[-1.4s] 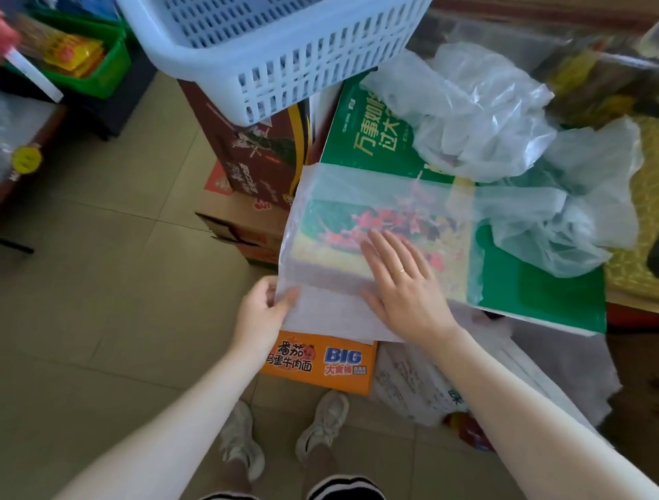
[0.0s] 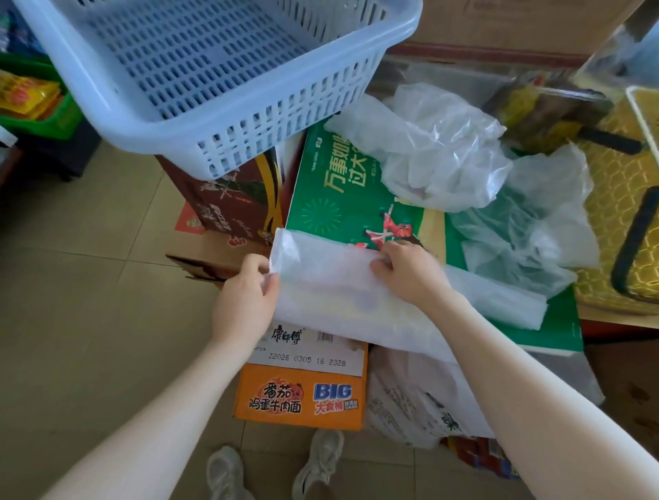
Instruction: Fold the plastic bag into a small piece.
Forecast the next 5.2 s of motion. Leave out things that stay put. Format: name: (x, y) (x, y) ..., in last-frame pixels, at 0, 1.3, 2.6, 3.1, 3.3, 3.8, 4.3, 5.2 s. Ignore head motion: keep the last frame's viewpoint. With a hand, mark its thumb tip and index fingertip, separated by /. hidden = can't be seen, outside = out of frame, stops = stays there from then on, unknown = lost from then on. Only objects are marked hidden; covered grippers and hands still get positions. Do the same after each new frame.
translucent white plastic bag: (371, 294) (377, 294) (373, 319) (395, 310) (400, 298) (371, 279) (366, 286) (403, 268)
left hand: (272, 272)/(273, 272) (371, 295)/(357, 239) (372, 345)/(366, 334) (331, 354)/(357, 326) (344, 328)/(344, 323) (325, 277)/(321, 305) (385, 270)/(389, 236) (434, 286)/(409, 227)
right hand: (378, 255)/(384, 260) (378, 278)/(388, 242) (412, 313)/(423, 311) (442, 336)/(421, 321) (446, 325)/(446, 331) (406, 272)/(433, 303) (403, 293)/(411, 310) (457, 294)/(469, 275)

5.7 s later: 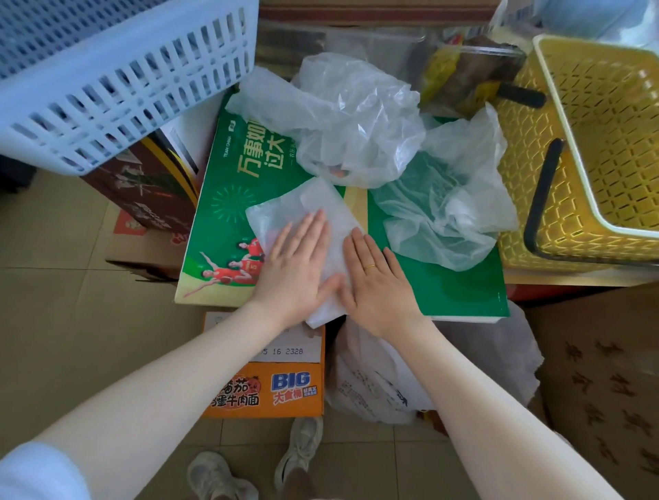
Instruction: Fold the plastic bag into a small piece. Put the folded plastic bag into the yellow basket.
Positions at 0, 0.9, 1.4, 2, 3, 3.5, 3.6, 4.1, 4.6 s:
translucent white plastic bag: (311, 250) (292, 267) (289, 248) (293, 243) (286, 242) (296, 269) (301, 277) outside (569, 198)
left hand: (343, 269)/(323, 220) (275, 295)/(295, 287) (251, 235)/(254, 247) (282, 253)/(278, 219) (281, 252)/(261, 204) (288, 280)/(270, 213) (291, 284)/(280, 226) (420, 190)/(421, 193) (463, 187)/(461, 180)
right hand: (342, 280)/(348, 234) (337, 305)/(328, 283) (333, 231)/(339, 244) (331, 209)/(344, 219) (314, 230)/(317, 194) (311, 271)/(320, 232) (314, 279)/(323, 252) outside (570, 203)/(577, 210)

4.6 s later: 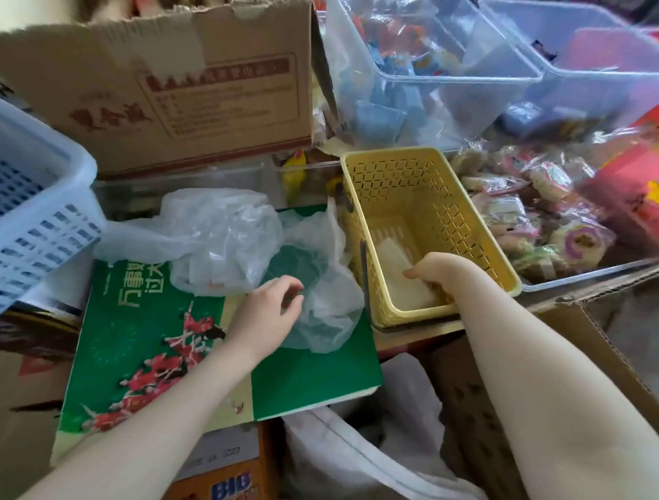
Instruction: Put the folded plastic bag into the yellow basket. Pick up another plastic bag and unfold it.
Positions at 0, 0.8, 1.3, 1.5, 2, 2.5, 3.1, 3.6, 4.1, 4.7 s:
translucent white plastic bag: (399, 273) (386, 296) hidden hidden hidden hidden hidden hidden hidden hidden
translucent white plastic bag: (319, 283) (255, 354) (196, 434) (161, 453) (127, 474) outside outside outside (33, 480) outside
left hand: (300, 293)/(302, 284) (237, 295)/(240, 303) (96, 431)/(137, 409) (66, 413)/(84, 427) (19, 457)/(19, 452) outside/(15, 488) outside outside outside outside
right hand: (406, 273)/(421, 273) (269, 312)/(270, 293) (199, 359)/(212, 369) (211, 382)/(212, 393) (203, 420)/(194, 427) outside outside/(49, 492) outside outside outside

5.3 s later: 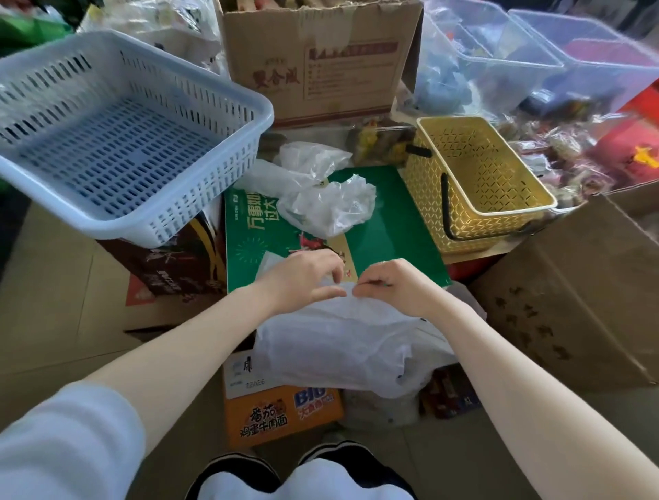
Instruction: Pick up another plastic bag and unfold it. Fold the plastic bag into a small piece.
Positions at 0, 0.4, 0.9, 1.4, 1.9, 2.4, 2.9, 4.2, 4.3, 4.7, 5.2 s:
translucent white plastic bag: (340, 340) (357, 341) (314, 340) (315, 354) (301, 279) (300, 282) (297, 285) (287, 273) (295, 276) (318, 277) (310, 280)
left hand: (345, 293)/(334, 284) (356, 306)/(341, 305) (303, 311)/(290, 292) (333, 297)/(301, 299) (319, 230)/(295, 219) (296, 268)/(280, 247) (272, 280)/(265, 251) (273, 317)/(291, 280) (291, 314)/(317, 285) (299, 326)/(314, 296) (241, 323)/(218, 320)
right hand: (353, 290)/(355, 294) (368, 285)/(379, 288) (385, 289)/(397, 294) (407, 261)/(440, 265) (338, 246)/(338, 233) (335, 225)/(326, 207) (333, 260)/(343, 251) (372, 297)/(368, 285) (381, 300)/(377, 288) (442, 333)/(428, 307) (310, 320)/(306, 293)

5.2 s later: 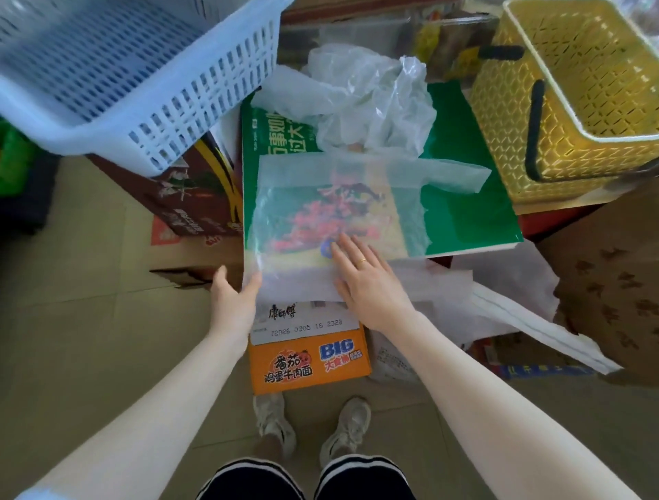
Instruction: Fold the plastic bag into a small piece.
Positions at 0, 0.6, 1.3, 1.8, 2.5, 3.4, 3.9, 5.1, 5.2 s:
translucent white plastic bag: (340, 227) (327, 217) (335, 243) (330, 235) (351, 214) (364, 212) (359, 209) (366, 206) (366, 208)
left hand: (257, 272)/(233, 268) (253, 265)/(257, 266) (238, 243)/(246, 236) (244, 202)/(241, 212) (320, 216)/(308, 183) (339, 229)/(309, 176) (395, 258)/(379, 236) (392, 234)/(390, 225) (371, 228)/(376, 209)
right hand: (338, 274)/(334, 241) (342, 270)/(361, 230) (365, 252)/(367, 249) (378, 213)/(384, 216) (388, 184)/(391, 188) (418, 209)/(429, 184) (432, 234)/(437, 235) (451, 217)/(448, 230) (415, 222)/(411, 214)

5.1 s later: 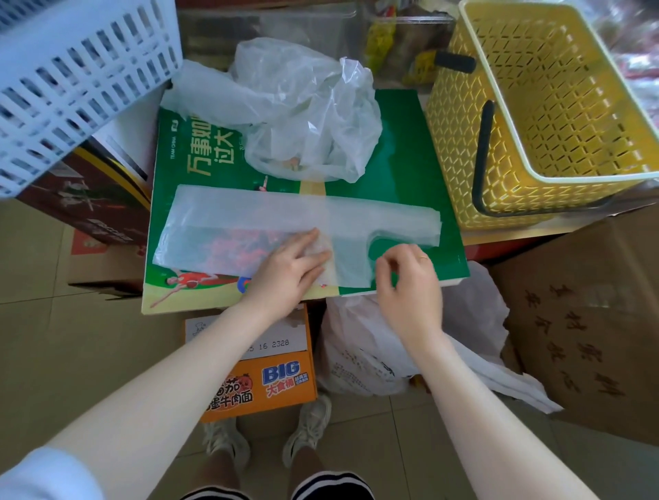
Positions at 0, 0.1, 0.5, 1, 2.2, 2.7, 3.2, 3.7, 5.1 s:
translucent white plastic bag: (293, 235) (294, 236) (293, 239) (291, 236) (246, 250) (246, 254) (243, 252) (233, 253) (225, 251)
left hand: (323, 267)/(326, 253) (302, 258)/(310, 235) (307, 268)/(296, 216) (306, 280)/(307, 227) (222, 277)/(225, 277) (253, 239)/(252, 209) (251, 244)/(255, 208) (259, 285)/(252, 203) (185, 226)/(180, 268)
right hand: (386, 254)/(383, 268) (344, 259)/(344, 246) (345, 276)/(371, 251) (357, 218)/(370, 195) (277, 216)/(299, 236) (284, 230)/(297, 234) (290, 227)/(291, 228) (248, 259)/(259, 227) (263, 236)/(275, 255)

